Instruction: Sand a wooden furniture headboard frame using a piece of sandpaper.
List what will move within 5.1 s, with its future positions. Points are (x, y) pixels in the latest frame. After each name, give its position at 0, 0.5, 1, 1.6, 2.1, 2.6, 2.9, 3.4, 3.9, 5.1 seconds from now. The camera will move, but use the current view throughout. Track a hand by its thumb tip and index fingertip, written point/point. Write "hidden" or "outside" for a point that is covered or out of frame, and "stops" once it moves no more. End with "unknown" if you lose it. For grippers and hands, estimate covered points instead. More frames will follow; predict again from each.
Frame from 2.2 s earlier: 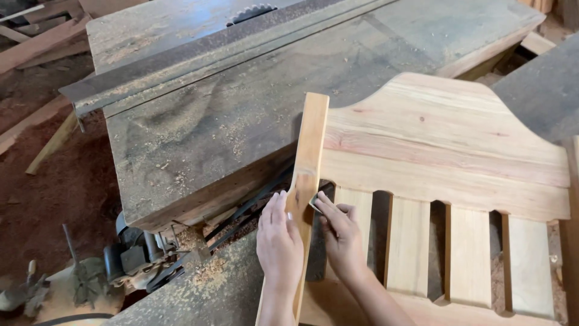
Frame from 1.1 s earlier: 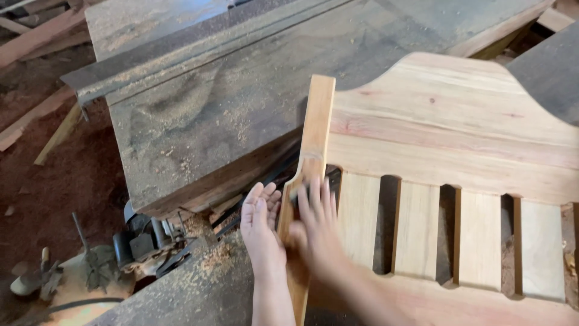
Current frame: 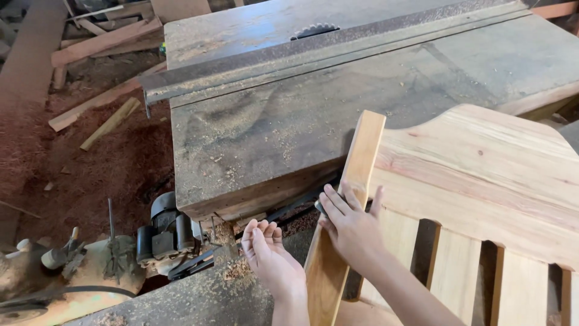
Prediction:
small dark folded piece of sandpaper: (324, 205) (323, 220) (313, 206) (319, 212) (318, 211) (320, 206) (321, 206) (329, 195) (317, 194) (328, 205)
right hand: (326, 227)/(325, 199) (328, 226)/(320, 206) (307, 215)/(323, 204) (305, 224)/(320, 221) (323, 217)/(324, 213) (325, 215)/(328, 211) (332, 207)/(330, 208) (342, 198)/(332, 186) (319, 213)/(314, 205) (335, 225)/(327, 208)

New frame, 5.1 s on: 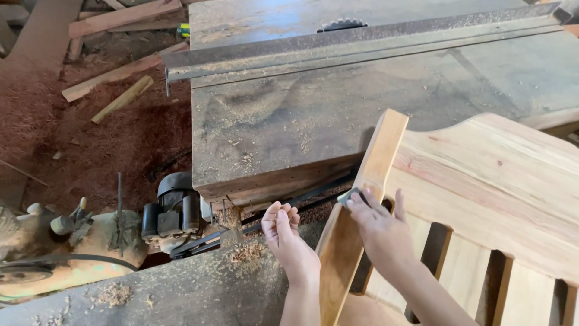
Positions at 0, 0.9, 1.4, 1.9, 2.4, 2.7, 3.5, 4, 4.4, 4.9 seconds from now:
small dark folded piece of sandpaper: (352, 197) (311, 251) (321, 220) (298, 277) (308, 296) (315, 309) (314, 313) (313, 315) (314, 306) (315, 296)
left hand: (279, 213)/(279, 206) (237, 223)/(239, 210) (207, 238)/(206, 222) (213, 226)/(214, 212) (344, 295)/(338, 258) (316, 277)/(302, 250) (341, 217)/(321, 197) (316, 278)/(298, 251) (350, 208)/(328, 188) (352, 195)/(335, 180)
right hand: (358, 216)/(350, 199) (350, 262)/(320, 231) (328, 274)/(305, 254) (340, 275)/(313, 249) (376, 263)/(382, 238) (386, 219)/(418, 201) stops

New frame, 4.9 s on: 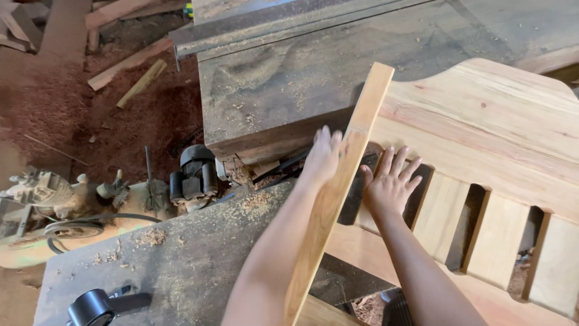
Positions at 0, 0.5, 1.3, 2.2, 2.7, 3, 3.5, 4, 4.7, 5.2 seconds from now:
small dark folded piece of sandpaper: (305, 229) (307, 223) hidden (340, 144) (337, 158) (336, 167) hidden hidden (296, 275) (324, 207)
left hand: (334, 145)/(322, 136) (306, 198)/(301, 190) (327, 161)/(315, 154) (336, 132)/(339, 140) (319, 173)/(312, 167) (331, 151)/(318, 146) (320, 177)/(314, 169) (317, 225)/(294, 196) (296, 251)/(280, 217) (317, 185)/(306, 155)

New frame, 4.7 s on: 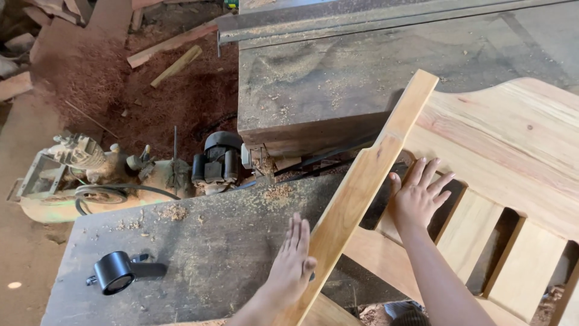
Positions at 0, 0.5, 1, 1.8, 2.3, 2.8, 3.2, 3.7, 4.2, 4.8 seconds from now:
small dark folded piece of sandpaper: (311, 274) (349, 208) (374, 156) (373, 160) (324, 238) (270, 323) (346, 197) outside (297, 264) (361, 171)
left hand: (314, 251)/(301, 215) (345, 188)/(335, 155) (378, 150)/(360, 122) (374, 146)/(354, 118) (324, 216)/(311, 184) (283, 283)/(274, 244) (348, 175)/(339, 144) (257, 313)/(258, 262) (300, 251)/(290, 207) (366, 159)/(347, 128)

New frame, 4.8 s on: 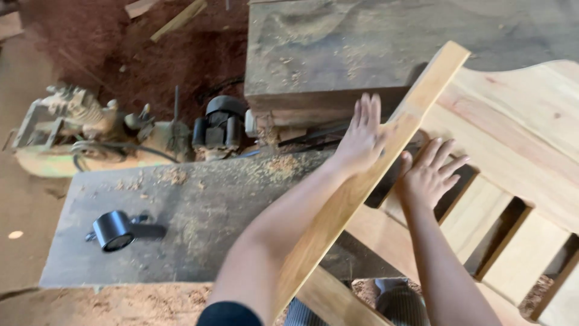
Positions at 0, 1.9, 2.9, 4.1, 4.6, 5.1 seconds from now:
small dark folded piece of sandpaper: (380, 149) (253, 248) stops
left hand: (385, 138)/(367, 103) (311, 254)/(296, 226) (434, 141)/(444, 107) (276, 321)/(257, 290) (226, 321)/(214, 304) (251, 266)/(237, 241)
right hand: (405, 150)/(441, 139) (408, 158)/(443, 143) (416, 166)/(444, 144) (402, 173)/(425, 156) outside/(239, 307) (338, 178)/(358, 147)

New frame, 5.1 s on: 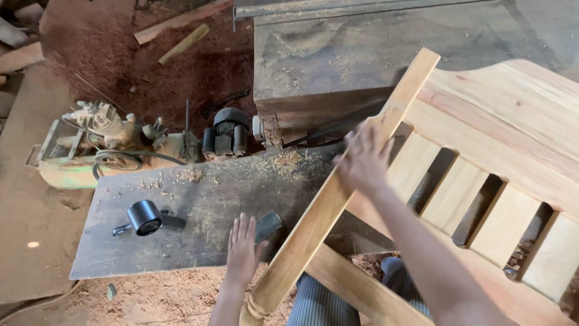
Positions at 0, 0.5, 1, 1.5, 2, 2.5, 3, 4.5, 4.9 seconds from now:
small dark folded piece of sandpaper: (265, 226) (260, 225) (334, 247) (383, 191) (384, 135) (387, 132) (388, 129) (409, 106) (401, 103)
left hand: (264, 239)/(251, 219) (257, 236)/(253, 220) (321, 257)/(329, 254) (356, 187)/(339, 160) (360, 178)/(341, 151) (360, 177)/(340, 151) (360, 176)/(340, 150) (392, 124)/(366, 114) (385, 126)/(369, 111)
right hand: (335, 154)/(350, 129) (293, 280)/(276, 255) (331, 260)/(325, 247) (385, 194)/(386, 188) (383, 138)/(374, 131) (390, 130)/(376, 125) (392, 128)/(376, 123) (419, 107)/(413, 102) (403, 103)/(403, 97)

